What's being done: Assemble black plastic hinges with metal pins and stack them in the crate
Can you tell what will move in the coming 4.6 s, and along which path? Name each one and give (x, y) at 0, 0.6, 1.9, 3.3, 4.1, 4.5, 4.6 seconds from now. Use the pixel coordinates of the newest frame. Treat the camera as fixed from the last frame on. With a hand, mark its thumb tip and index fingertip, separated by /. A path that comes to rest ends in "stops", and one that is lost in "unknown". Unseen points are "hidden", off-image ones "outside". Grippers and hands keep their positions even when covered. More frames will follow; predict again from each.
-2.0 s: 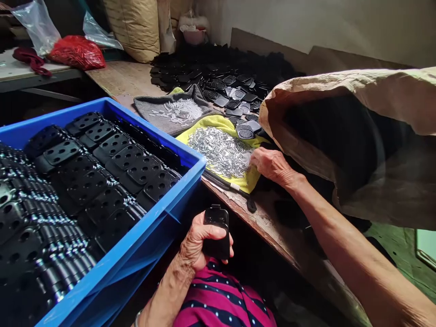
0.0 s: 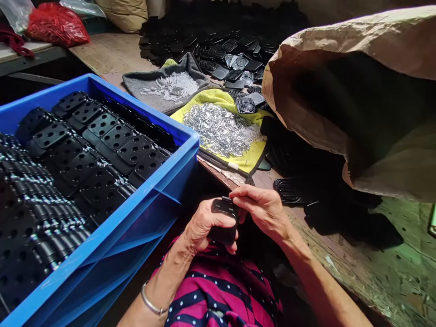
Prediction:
black plastic hinge: (223, 221) (227, 220) (230, 185) hidden (220, 217) stops
left hand: (234, 224)/(237, 217) (228, 222)/(237, 210) (227, 190)/(228, 193) (227, 188)/(233, 187) (211, 187)/(232, 203) stops
right hand: (232, 202)/(230, 201) (230, 209)/(229, 207) (250, 172)/(250, 173) (248, 183)/(236, 173) (246, 154)/(243, 159) (239, 192)/(242, 198) (236, 195)/(240, 200)

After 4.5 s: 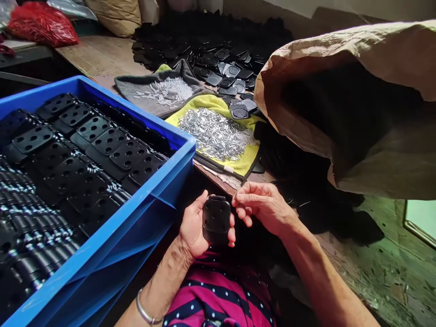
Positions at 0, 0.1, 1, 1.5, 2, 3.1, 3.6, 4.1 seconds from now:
black plastic hinge: (217, 221) (216, 221) (218, 220) (216, 223) (212, 221) (197, 254) (193, 271) (146, 236)
left hand: (208, 192)/(231, 209) (208, 193)/(230, 209) (208, 195)/(221, 204) (206, 195)/(215, 209) (200, 200)/(214, 214) (194, 219)/(209, 235) (197, 227)/(205, 247) (187, 233)/(206, 260)
right hand: (236, 196)/(239, 201) (233, 199)/(237, 203) (232, 203)/(236, 205) (227, 207)/(231, 212) (225, 211)/(226, 215) (204, 232)/(212, 230) (195, 260)/(203, 254) (131, 203)/(180, 203)

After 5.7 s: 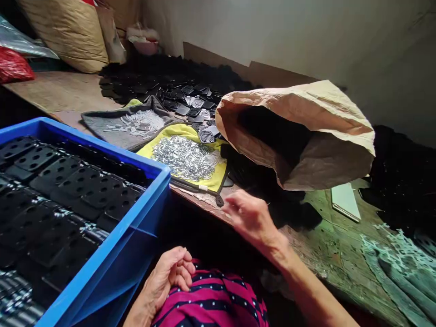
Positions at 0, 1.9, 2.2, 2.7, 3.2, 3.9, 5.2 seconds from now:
black plastic hinge plate with holes: hidden (231, 182) (232, 183) (218, 191) (235, 200) (234, 195) (202, 213)
black plastic hinge plate: hidden hidden (281, 146) (246, 182) (247, 184) (245, 181) hidden
left hand: (188, 249)/(191, 260) (217, 170)/(242, 174) (219, 170)/(244, 175) (212, 179)/(229, 184) (222, 183)/(249, 195) (235, 198)/(235, 185) (203, 202)/(212, 206)
right hand: (225, 205)/(224, 208) (286, 127)/(281, 129) (282, 136)/(286, 143) (247, 175)/(250, 177) (251, 183)/(250, 184) (250, 183)/(248, 189) (227, 166)/(223, 165)

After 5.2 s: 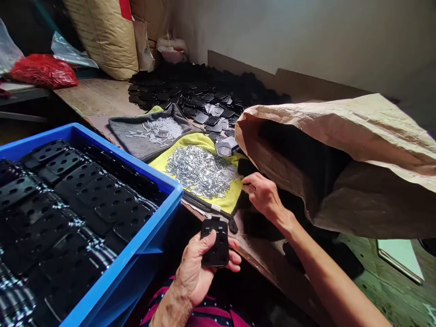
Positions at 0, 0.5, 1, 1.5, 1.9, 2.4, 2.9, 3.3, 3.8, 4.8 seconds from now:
black plastic hinge plate with holes: (215, 243) (212, 236) (216, 243) (219, 248) (219, 252) (217, 261) (217, 267) (223, 282) (222, 268) (223, 254)
left hand: (217, 230)/(227, 235) (218, 226)/(221, 227) (221, 234)/(224, 228) (226, 245)/(226, 233) (231, 257)/(228, 241) (227, 268)/(226, 247) (226, 272)/(226, 250) (231, 294)/(235, 264) (224, 244)/(232, 246) (232, 252)/(228, 246)
right hand: (246, 186)/(242, 184) (244, 176)/(239, 179) (228, 224)/(229, 216) (229, 223)/(233, 223) (234, 225)/(239, 228) (234, 234)/(233, 237) (229, 238)/(227, 234) (234, 250)/(221, 249) (226, 254)/(224, 241) (239, 207)/(238, 209)

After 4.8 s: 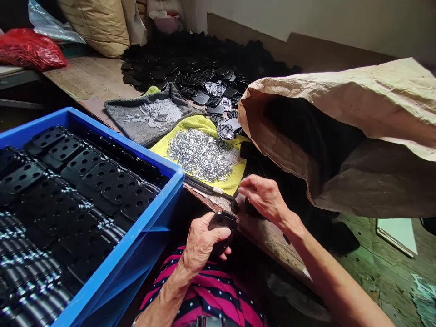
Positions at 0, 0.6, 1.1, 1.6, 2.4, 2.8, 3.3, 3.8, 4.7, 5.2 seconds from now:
black plastic hinge plate with holes: (223, 232) (216, 205) (225, 201) (224, 200) (210, 217) (208, 235) (211, 239) (210, 243) (201, 257) (190, 276)
left hand: (231, 230)/(228, 225) (211, 211)/(216, 214) (214, 211)/(219, 210) (214, 211)/(219, 212) (213, 207)/(219, 207) (195, 208)/(214, 219) (202, 212)/(222, 225) (202, 217)/(217, 222) (188, 225)/(199, 239) (187, 239)/(200, 263)
right hand: (239, 189)/(238, 191) (235, 181)/(228, 180) (228, 194)/(229, 195) (229, 197)/(228, 199) (228, 178)/(225, 181) (225, 202)/(228, 204) (220, 220)/(223, 217) (217, 224)/(222, 219) (201, 243)/(197, 229) (193, 258)/(202, 257)

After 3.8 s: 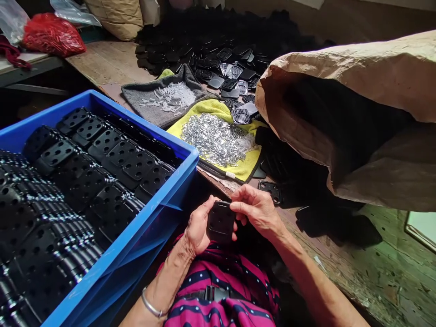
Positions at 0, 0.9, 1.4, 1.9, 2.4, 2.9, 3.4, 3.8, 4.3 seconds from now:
black plastic hinge plate with holes: (221, 223) (212, 233) (202, 248) (158, 241) (106, 233) (126, 225) hidden hidden hidden
left hand: (214, 198)/(228, 203) (201, 204)/(211, 217) (200, 215)/(211, 238) (189, 226)/(207, 253) (196, 230)/(199, 245) (199, 230)/(203, 241) (215, 228)/(211, 237) (272, 200)/(272, 191) (271, 196)/(270, 183)
right hand: (229, 204)/(234, 200) (213, 220)/(209, 208) (205, 232)/(213, 233) unknown

